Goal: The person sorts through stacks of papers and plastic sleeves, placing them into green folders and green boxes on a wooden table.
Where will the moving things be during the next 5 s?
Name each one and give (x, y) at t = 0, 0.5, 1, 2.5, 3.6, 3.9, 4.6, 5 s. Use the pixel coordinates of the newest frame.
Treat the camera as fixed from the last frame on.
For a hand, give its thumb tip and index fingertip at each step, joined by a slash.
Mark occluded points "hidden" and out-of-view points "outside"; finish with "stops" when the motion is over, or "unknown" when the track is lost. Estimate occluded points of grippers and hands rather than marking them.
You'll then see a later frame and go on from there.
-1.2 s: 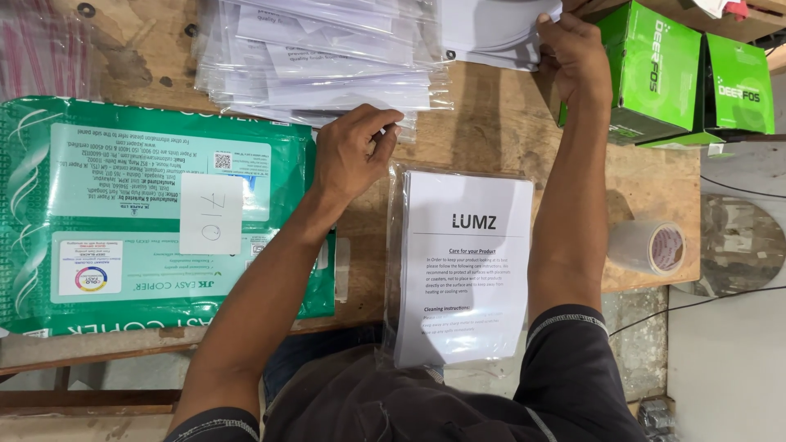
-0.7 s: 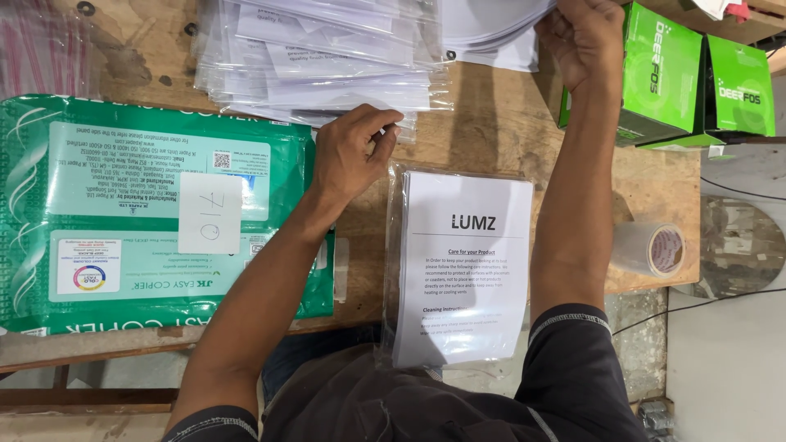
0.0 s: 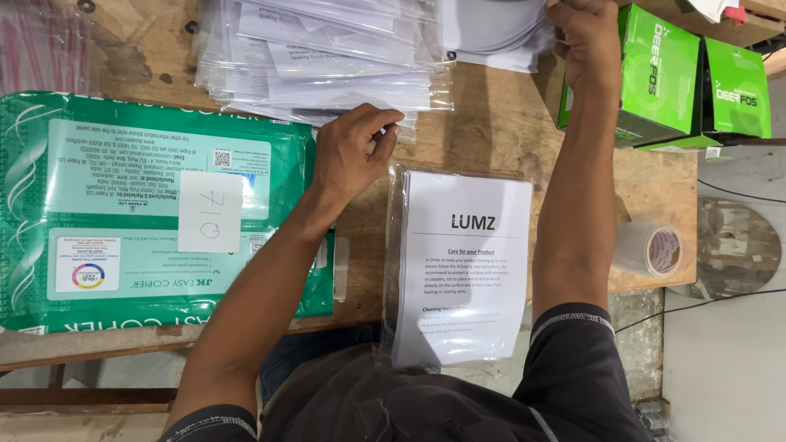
bunch of white paper sheets: (491, 18) (490, 19) (489, 20) (507, 4) (530, 4) (530, 7) (521, 14) (522, 14)
left hand: (397, 128)/(399, 117) (397, 129)/(399, 117) (396, 129)/(399, 117) (492, 15)/outside (522, 44)/outside outside (495, 3)/outside (503, 2)/outside
right hand: (551, 5)/(551, 10) outside outside (512, 50)/(524, 12) (538, 56)/outside (547, 57)/(550, 31) (542, 53)/(561, 12) (551, 29)/(564, 12)

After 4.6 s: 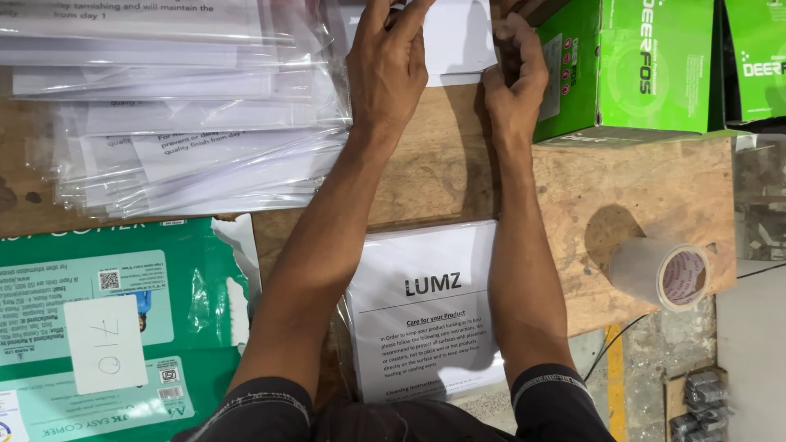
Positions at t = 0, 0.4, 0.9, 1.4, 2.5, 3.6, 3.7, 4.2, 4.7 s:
bunch of white paper sheets: (452, 34) (452, 35) (455, 36) (461, 31) (460, 28) (458, 23) (460, 23) (461, 21) (454, 35)
left hand: (416, 29)/outside (422, 28)/outside (435, 27)/outside (475, 68)/outside (421, 26)/outside (414, 17)/outside (426, 26)/(438, 7) (461, 53)/(447, 13) (413, 9)/outside
right hand: (492, 70)/(505, 20) (497, 42)/(510, 15) (506, 74)/(502, 34) (505, 34)/(502, 27) (495, 45)/(502, 23) (469, 46)/(498, 10) (471, 39)/(502, 5) (466, 43)/(491, 1) (489, 52)/(531, 2)

